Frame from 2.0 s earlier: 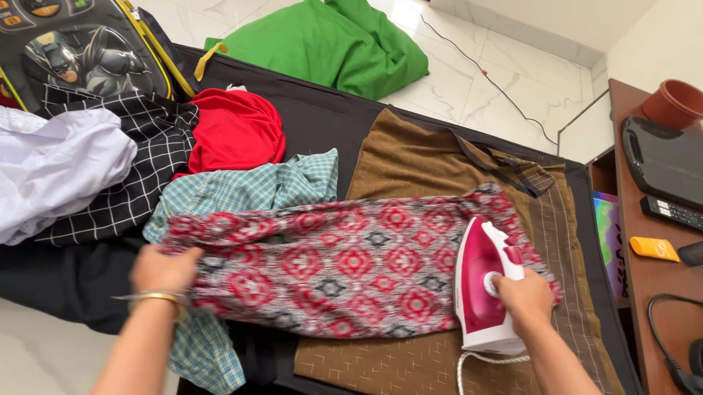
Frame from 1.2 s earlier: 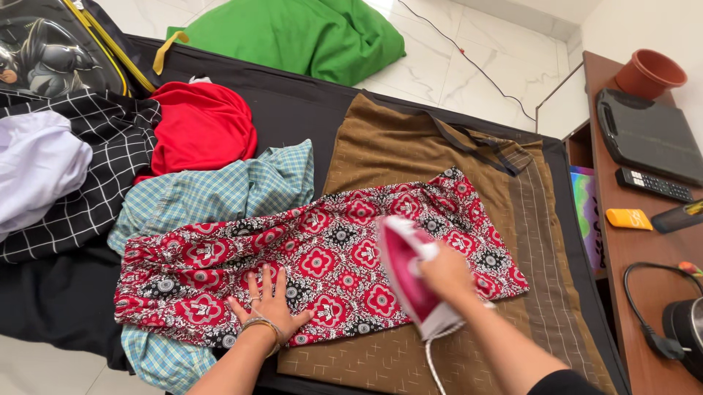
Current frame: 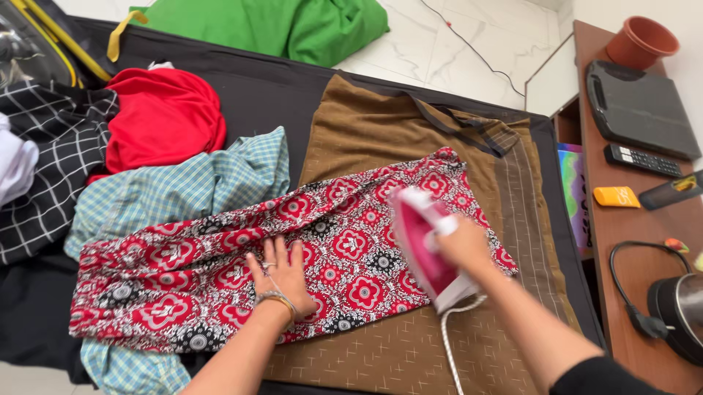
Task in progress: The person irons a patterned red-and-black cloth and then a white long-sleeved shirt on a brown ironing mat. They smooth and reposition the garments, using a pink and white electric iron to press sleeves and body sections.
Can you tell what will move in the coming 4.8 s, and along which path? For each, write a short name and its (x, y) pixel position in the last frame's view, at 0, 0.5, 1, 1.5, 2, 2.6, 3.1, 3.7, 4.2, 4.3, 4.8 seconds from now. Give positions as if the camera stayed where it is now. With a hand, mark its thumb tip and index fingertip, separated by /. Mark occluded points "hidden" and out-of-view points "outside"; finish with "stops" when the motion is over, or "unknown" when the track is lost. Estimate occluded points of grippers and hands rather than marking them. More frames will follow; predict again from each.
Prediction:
pink and white electric iron: (432, 250) (489, 243) (518, 276) (535, 330) (557, 352) stops
red-and-black patterned cloth: (302, 261) (302, 261) (302, 261) (299, 255) (301, 258) (377, 265) (368, 263) (411, 244) (405, 237) (404, 235) (415, 232)
left hand: (313, 310)/(293, 241) (330, 310)/(318, 248) (314, 289)/(282, 245) (161, 308)/(137, 336) (127, 304)/(120, 319) (349, 327)/(336, 319) (349, 369)/(318, 335) (332, 298)/(321, 285) (355, 286)/(339, 285) (355, 286)/(342, 286) (360, 281)/(329, 253)
right hand: (436, 236)/(448, 226) (487, 237)/(501, 226) (517, 249)/(539, 259) (556, 285)/(571, 304) (484, 267)/(526, 239) (325, 242)/(322, 237) (346, 218)/(343, 198) (476, 220)/(479, 202) (510, 223)/(535, 204) (518, 238)/(540, 220) (436, 271)/(419, 286)

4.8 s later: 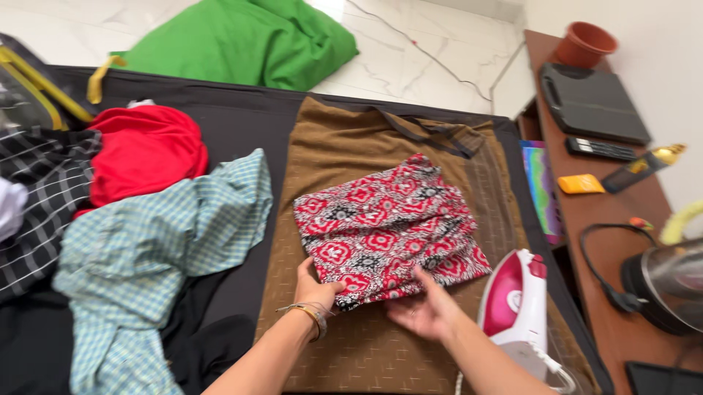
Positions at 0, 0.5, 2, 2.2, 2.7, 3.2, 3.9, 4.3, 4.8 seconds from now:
red-and-black patterned cloth: (390, 233) (350, 261) (350, 289) (361, 303) (355, 307) (258, 261) outside (67, 312) (36, 308)
left hand: (344, 285)/(312, 262) (288, 326)/(285, 304) (287, 364)/(283, 349) (297, 345)/(278, 347) (298, 366)/(285, 365) (153, 331)/(159, 324) outside outside outside
right hand: (414, 267)/(401, 284) (414, 274)/(417, 272) (415, 282)/(428, 247) (332, 279)/(332, 244) (301, 300)/(305, 260) (241, 221)/(229, 192) outside (110, 292)/(125, 235) (92, 342)/(90, 315)

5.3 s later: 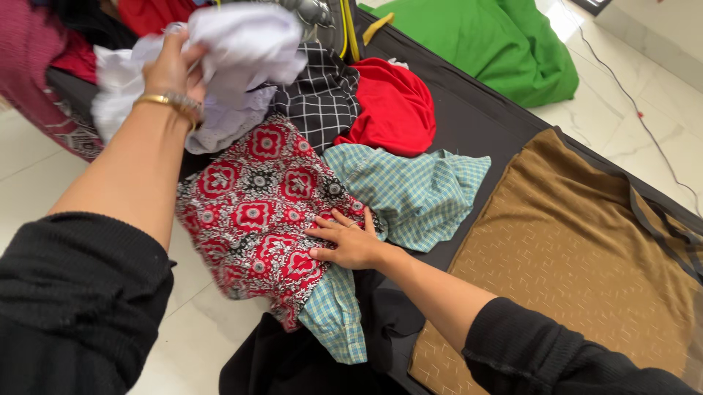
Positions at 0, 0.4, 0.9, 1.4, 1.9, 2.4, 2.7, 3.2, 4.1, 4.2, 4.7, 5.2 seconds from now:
white long-sleeved shirt: (214, 71) (322, 137) (596, 188) (580, 239) (506, 242) (551, 251) (536, 263) (574, 262) (617, 287) (619, 287) (630, 247) (526, 244)
left hand: (182, 28)/(198, 38) (352, 171)/(367, 191) (359, 93)/(412, 96) (461, 181)/(459, 181) (465, 221)/(457, 222) (548, 243)/(534, 245) (574, 297)/(544, 296) (558, 178)/(574, 183) (553, 225)/(541, 201) (535, 210)/(527, 197) (486, 36)/(475, 43) (435, 110)/(437, 106)
right hand: (310, 253)/(307, 232) (388, 97)/(342, 80) (700, 145)/(657, 127) outside (563, 306)/(568, 294) (618, 302)/(628, 282) (580, 377)/(564, 360) (615, 327)/(601, 320) outside outside (677, 290)/(659, 282) (593, 322)/(601, 275)

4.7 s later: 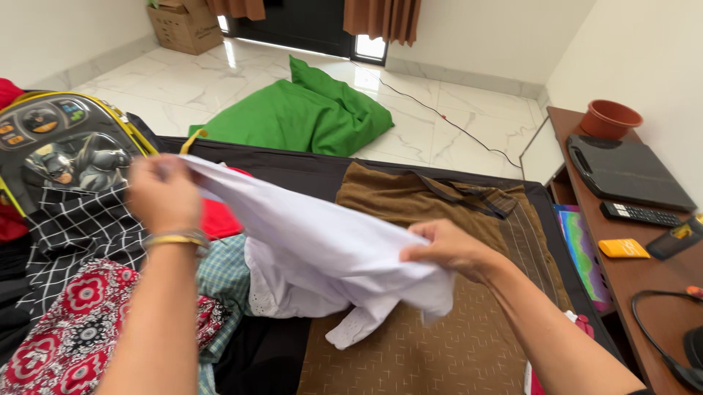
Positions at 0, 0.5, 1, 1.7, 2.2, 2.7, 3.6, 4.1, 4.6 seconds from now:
white long-sleeved shirt: (324, 255) (290, 281) (256, 335) (151, 229) (224, 228) (299, 298) (281, 283) (272, 281) (275, 277)
left hand: (171, 153)/(169, 159) (161, 220)/(159, 217) (174, 329)/(187, 330) (27, 251)/(30, 250) (30, 127)/(58, 145) (297, 251)/(289, 243) (330, 321)/(329, 329) (329, 329)/(306, 348) (339, 271)/(346, 253)
right hand: (402, 256)/(403, 253) (405, 302)/(399, 261) (286, 300)/(284, 285) (264, 215)/(260, 181) (533, 267)/(516, 256) (556, 344)/(549, 335) (528, 308)/(530, 294) (528, 308)/(523, 295) (484, 312)/(483, 305)

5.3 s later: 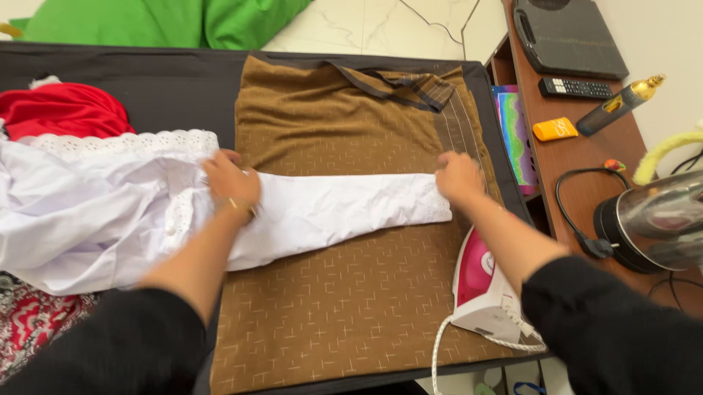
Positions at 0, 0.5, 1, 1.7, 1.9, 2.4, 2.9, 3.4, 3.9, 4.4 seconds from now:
pink and white electric iron: (483, 283) (483, 283) (483, 283) (402, 249) (400, 253) (393, 253) (439, 244) (423, 225) (401, 228) (382, 226)
white long-sleeved shirt: (176, 214) (168, 218) (163, 233) (159, 221) stops
left hand: (246, 171)/(232, 158) (280, 249)/(280, 251) (274, 252)/(275, 258) (271, 250)/(268, 258) (267, 254)/(268, 259) (265, 256)/(267, 260) (264, 260)/(265, 265) (262, 262)/(263, 263) (259, 264)/(262, 265) (256, 267)/(261, 267)
right hand: (437, 174)/(439, 162) (421, 210)/(420, 205) (475, 230)/(500, 202) (404, 233)/(411, 214) (396, 241)/(402, 212) (391, 238)/(401, 226) (440, 232)/(449, 223) (425, 214)/(433, 210) (403, 217)/(409, 211) (381, 213)/(391, 198)

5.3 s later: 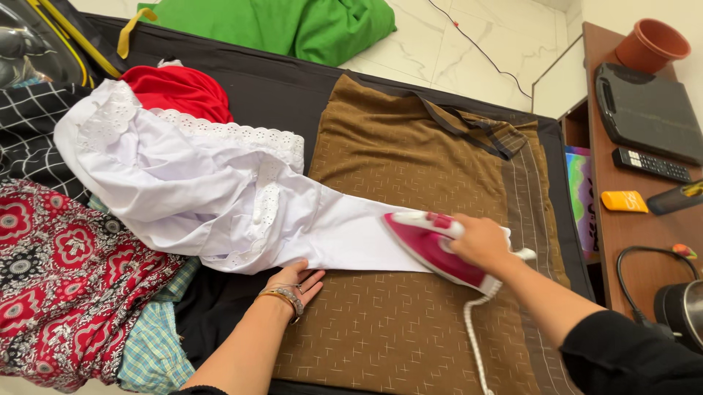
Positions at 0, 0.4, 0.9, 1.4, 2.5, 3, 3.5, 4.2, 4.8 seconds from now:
pink and white electric iron: (442, 250) (374, 237) (364, 250) (345, 270) (395, 273) (427, 243) (471, 263) (504, 276) (377, 239)
left hand: (304, 262)/(307, 261) (310, 261)/(312, 261) (300, 262)/(301, 264) (283, 267)/(285, 270) (324, 270)/(321, 277) (311, 261)/(314, 268) (313, 260)/(316, 266) (310, 259)/(313, 263) (297, 265)/(300, 270)
right hand: (443, 240)/(450, 228) (383, 227)/(388, 213) (352, 223)/(372, 236) (335, 244)/(359, 247) (386, 247)/(410, 247) (420, 221)/(440, 224) (472, 244)/(485, 250) (505, 253)/(515, 262) (369, 218)/(383, 220)

